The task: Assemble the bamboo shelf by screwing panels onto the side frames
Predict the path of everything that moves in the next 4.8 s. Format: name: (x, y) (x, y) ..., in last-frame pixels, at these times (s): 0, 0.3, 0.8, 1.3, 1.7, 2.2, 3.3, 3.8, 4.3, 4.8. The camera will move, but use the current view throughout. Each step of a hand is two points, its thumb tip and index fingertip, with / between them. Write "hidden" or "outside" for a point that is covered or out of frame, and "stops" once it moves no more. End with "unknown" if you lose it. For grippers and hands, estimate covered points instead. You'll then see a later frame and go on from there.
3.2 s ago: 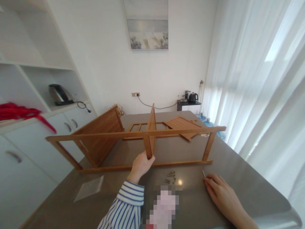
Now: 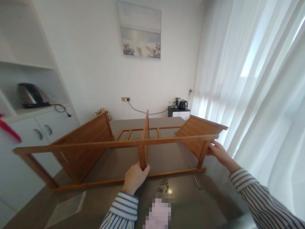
partly assembled bamboo shelf frame: (142, 146) (142, 146) (144, 147) (144, 147) (144, 147) (151, 145) (156, 141) (149, 143) stops
bamboo shelf panel: (200, 134) (202, 133) (198, 133) (196, 133) (197, 132) (199, 132) (205, 124) (203, 127) (208, 124) (207, 124)
left hand: (147, 165)/(145, 167) (147, 165)/(144, 167) (149, 167)/(147, 169) (149, 166)/(147, 170) (149, 171)/(143, 169) (197, 144)/(196, 137) (221, 139)/(219, 132) (219, 139)/(217, 134) (219, 139)/(218, 132) (220, 139)/(218, 131)
right hand: (205, 142)/(205, 143) (204, 145)/(203, 145) (203, 150)/(203, 149) (201, 151)/(201, 150) (201, 152)/(202, 154) (205, 153)/(202, 154) (208, 154)/(202, 151) (208, 156)/(202, 152) (198, 175)/(194, 177) (171, 189)/(170, 190)

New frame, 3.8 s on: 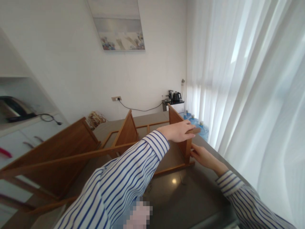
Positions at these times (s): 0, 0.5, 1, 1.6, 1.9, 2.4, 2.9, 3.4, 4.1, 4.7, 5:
bamboo shelf panel: (179, 124) (176, 123) (176, 123) (176, 121) (178, 121) (181, 120) (180, 119) (180, 118) (178, 114) stops
small metal screw: hidden hidden hidden hidden (184, 161) (194, 138) (192, 135) (192, 134) stops
left hand: (196, 136)/(197, 129) (196, 136)/(198, 128) (196, 136)/(197, 127) (195, 139)/(197, 126) (194, 139)/(197, 126) (194, 138)/(193, 132) (193, 138)/(193, 133) (192, 138)/(192, 134) (184, 128)/(192, 132) (186, 127)/(190, 132) (186, 127)/(190, 133)
right hand: (190, 152)/(185, 149) (176, 176)/(174, 178) (150, 192)/(151, 192) (159, 190)/(160, 190) (188, 167)/(183, 165) (199, 140)/(196, 138) (197, 137)/(194, 135) (195, 135)/(193, 134) stops

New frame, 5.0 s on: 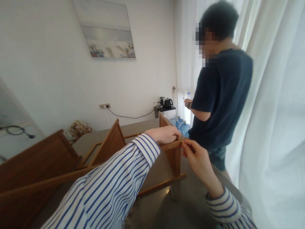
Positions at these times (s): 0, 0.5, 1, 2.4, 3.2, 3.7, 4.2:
right hand: (184, 145)/(181, 145) (183, 146)/(181, 144) (184, 146)/(182, 145) (184, 146)/(182, 145) (183, 144)/(182, 147) (182, 168)/(182, 172) (179, 195)/(174, 195)

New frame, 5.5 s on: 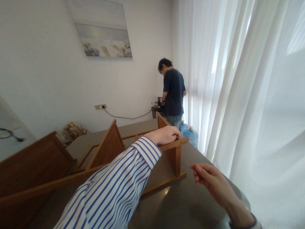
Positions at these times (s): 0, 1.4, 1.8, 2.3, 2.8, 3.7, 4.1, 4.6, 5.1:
metal hex key: (194, 169) (187, 147) (186, 147) (186, 147) (188, 149) (192, 154) (186, 149) stops
right hand: (197, 168)/(191, 169) (195, 158)/(187, 150) (194, 161)/(186, 152) (192, 157)/(186, 152) (188, 151)/(187, 150) (192, 161)/(186, 154) (191, 161)/(185, 155) (189, 159)/(186, 157) (191, 152)/(189, 155)

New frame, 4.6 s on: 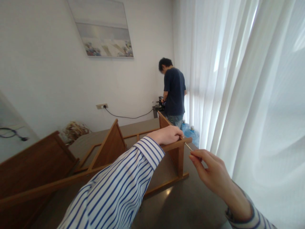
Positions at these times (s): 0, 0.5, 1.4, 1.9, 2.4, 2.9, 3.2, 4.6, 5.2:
right hand: (193, 159)/(190, 158) (194, 153)/(192, 156) (196, 160)/(193, 154) (195, 158)/(192, 154) (193, 152)/(190, 150) (194, 162)/(188, 151) (196, 161)/(191, 153) (191, 154)/(197, 161) (192, 151)/(196, 161)

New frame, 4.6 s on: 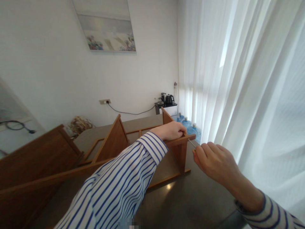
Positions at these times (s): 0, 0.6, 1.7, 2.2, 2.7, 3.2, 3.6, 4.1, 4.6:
right hand: (195, 151)/(201, 158) (197, 148)/(200, 158) (203, 154)/(197, 151) (198, 152)/(194, 151) (196, 146)/(196, 144) (195, 157)/(194, 151) (197, 155)/(195, 156) (197, 150)/(201, 160) (197, 147)/(198, 161)

